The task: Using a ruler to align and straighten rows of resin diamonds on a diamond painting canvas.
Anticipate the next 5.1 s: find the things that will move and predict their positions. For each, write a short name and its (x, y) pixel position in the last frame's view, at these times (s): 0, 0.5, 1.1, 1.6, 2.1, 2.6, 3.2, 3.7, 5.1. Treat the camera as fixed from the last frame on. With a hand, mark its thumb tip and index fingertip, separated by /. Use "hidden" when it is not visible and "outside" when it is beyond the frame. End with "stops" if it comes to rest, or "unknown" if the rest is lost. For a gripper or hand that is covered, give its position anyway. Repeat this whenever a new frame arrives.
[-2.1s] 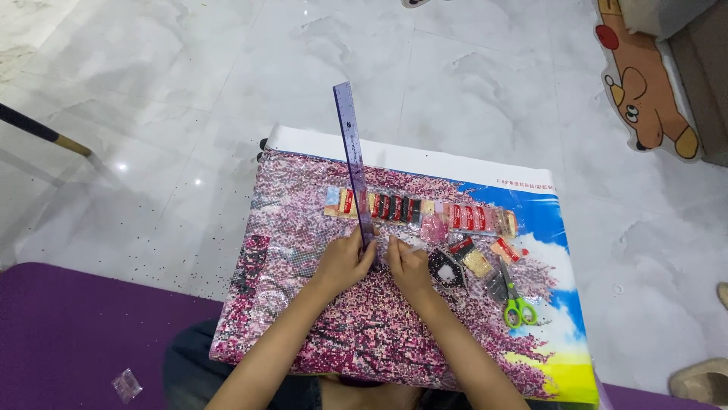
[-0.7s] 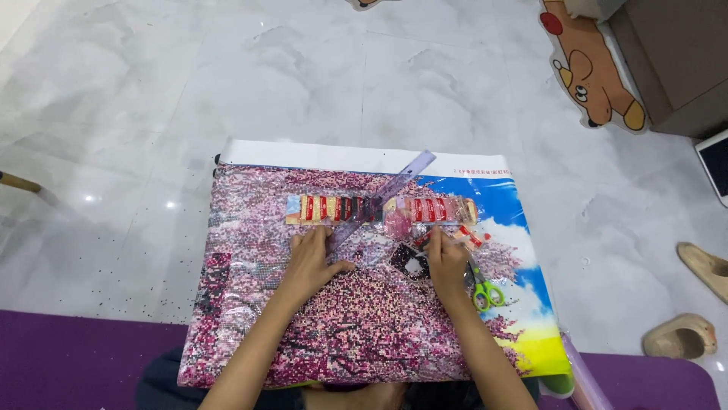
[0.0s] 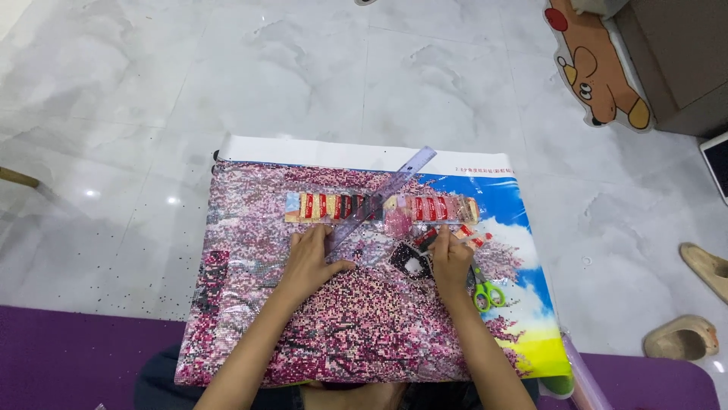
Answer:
translucent purple ruler: (381, 197) (381, 196) (386, 205) (316, 166) (323, 172) (309, 175) (311, 172) (324, 179) (335, 181)
thin white diamond applicator pen: (448, 243) (448, 242) (451, 245) (384, 240) (370, 246) (377, 242) stops
left hand: (353, 268)/(332, 239) (355, 268)/(332, 237) (354, 268)/(333, 237) (322, 231)/(329, 234) (330, 239)/(336, 233) (332, 236)/(333, 230) (330, 236)/(332, 231) (335, 244)/(334, 242) (339, 251)/(338, 248)
right hand: (444, 228)/(429, 252) (436, 229)/(426, 251) (466, 225)/(441, 249) (364, 234)/(362, 258) (350, 241)/(354, 262) (361, 240)/(359, 257) (364, 240)/(360, 256) (364, 239)/(361, 255) (357, 239)/(356, 258)

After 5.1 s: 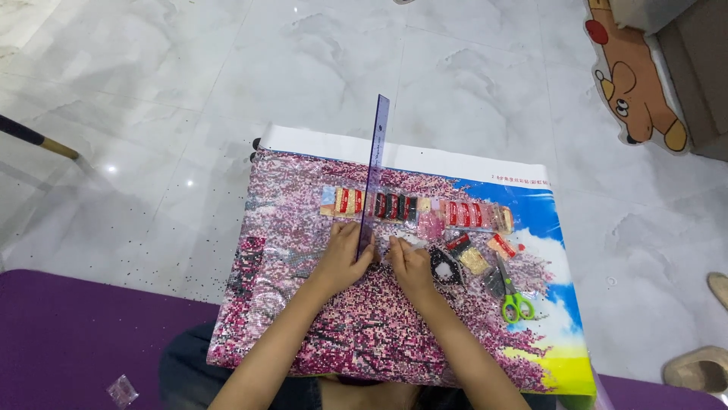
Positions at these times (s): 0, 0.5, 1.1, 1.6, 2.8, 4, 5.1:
translucent purple ruler: (373, 180) (369, 179) (365, 177) (366, 177) (367, 176) (393, 215) (400, 349)
thin white diamond applicator pen: (409, 244) (408, 246) (408, 245) (408, 245) (408, 246) (464, 367) (395, 388)
left hand: (371, 250)/(370, 246) (370, 247)/(369, 245) (369, 246)/(368, 243) (369, 245)/(368, 241) (369, 244)/(368, 242) (387, 302)/(391, 307) (394, 306)/(394, 284)
right hand: (392, 240)/(389, 259) (391, 241)/(388, 260) (391, 241)/(387, 258) (391, 242)/(387, 254) (392, 242)/(389, 261) (461, 313)/(433, 295) (391, 370)/(414, 336)

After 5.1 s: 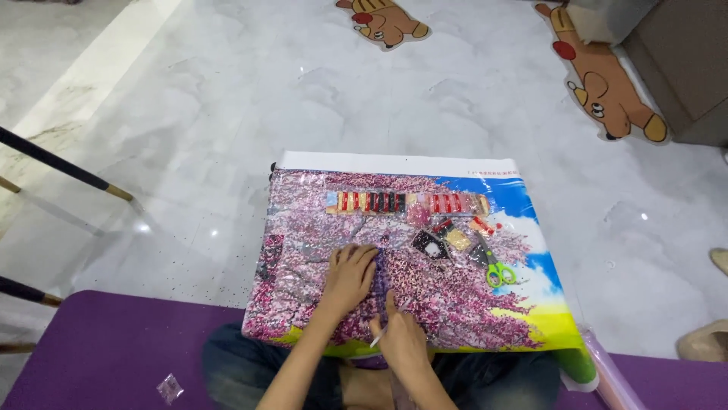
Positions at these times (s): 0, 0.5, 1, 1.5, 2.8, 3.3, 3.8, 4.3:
translucent purple ruler: (382, 302) (376, 298) (374, 295) (375, 297) (527, 291) (476, 271) (361, 164) (329, 166)
thin white diamond applicator pen: (381, 335) (379, 334) (375, 336) (378, 334) (527, 331) (467, 337) (476, 203) (456, 207)
left hand: (373, 264)/(374, 250) (373, 262)/(369, 254) (373, 265)/(370, 246) (374, 264)/(370, 250) (257, 254)/(259, 254) (340, 274)/(357, 274) (372, 202)/(377, 194) (344, 181)/(360, 187)
right hand: (377, 319)/(395, 293) (369, 324)/(389, 299) (366, 323)/(386, 297) (368, 322)/(389, 300) (512, 316)/(536, 295) (457, 295)/(474, 272) (506, 196)/(473, 189) (437, 201)/(439, 214)

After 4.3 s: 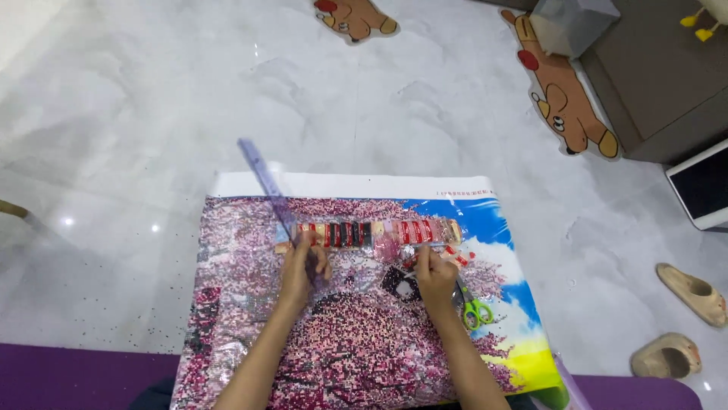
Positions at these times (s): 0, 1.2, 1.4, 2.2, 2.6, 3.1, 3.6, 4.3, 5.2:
translucent purple ruler: (282, 214) (280, 201) (281, 202) (286, 200) (302, 200) (329, 202) (335, 203) (335, 202) (302, 203)
thin white diamond applicator pen: (438, 256) (426, 266) (425, 266) (426, 269) (423, 267) (374, 271) (369, 275) (371, 281) (430, 271)
left hand: (303, 234)/(323, 238) (314, 245)/(321, 243) (316, 248)/(323, 242) (325, 250)/(333, 239) (340, 258)/(343, 256) (344, 265)/(338, 279) (345, 267)/(338, 279) (346, 268)/(339, 277) (343, 261)/(343, 261)
right hand: (416, 249)/(418, 264) (412, 256)/(412, 283) (411, 256)/(412, 284) (424, 253)/(414, 278) (431, 246)/(412, 270) (357, 266)/(356, 294) (350, 269)/(353, 293) (349, 275)/(350, 284) (411, 259)/(410, 285)

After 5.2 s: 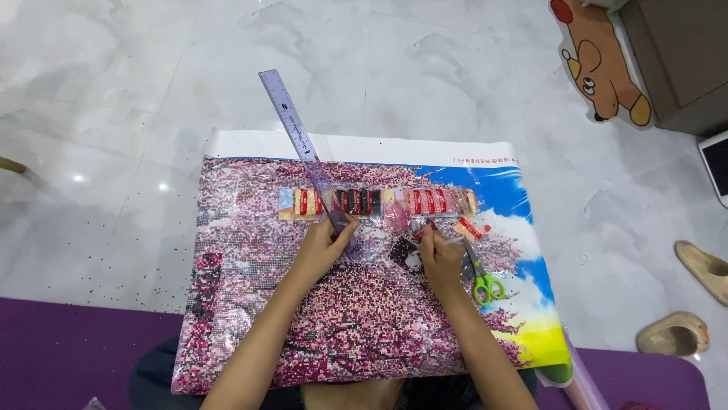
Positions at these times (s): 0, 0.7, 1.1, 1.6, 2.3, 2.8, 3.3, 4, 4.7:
translucent purple ruler: (311, 164) (314, 164) (327, 165) (337, 165) (338, 167) (342, 168) (339, 168) (311, 168) (316, 166)
thin white diamond applicator pen: (444, 241) (447, 245) (399, 244) (387, 246) (384, 247) (384, 248) (384, 251) (445, 245) (447, 245)
right hand: (425, 228)/(422, 255) (441, 229)/(425, 252) (373, 236)/(374, 261) (367, 239)/(368, 265) (365, 240)/(364, 265) (362, 240)/(364, 265) (362, 246)/(363, 251) (427, 230)/(422, 254) (444, 225)/(424, 250)

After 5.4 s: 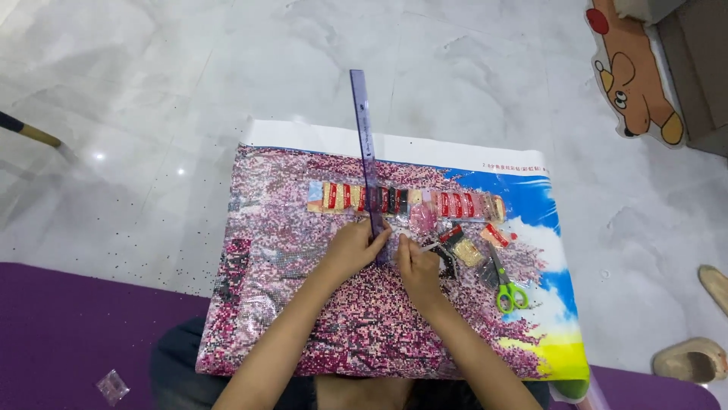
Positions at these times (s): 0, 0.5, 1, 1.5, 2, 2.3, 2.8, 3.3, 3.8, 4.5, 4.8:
thin white diamond applicator pen: (420, 249) (419, 249) (414, 249) (412, 251) (479, 251) (476, 248) (481, 246) (477, 247) (476, 247) (496, 246) (460, 249)
right hand: (400, 239)/(396, 261) (398, 238)/(393, 264) (394, 239)/(390, 262) (389, 244)/(389, 260) (463, 235)/(452, 256) (466, 234)/(450, 257) (474, 231)/(455, 253) (466, 231)/(451, 254) (467, 231)/(451, 253) (494, 229)/(467, 251) (458, 229)/(436, 254)

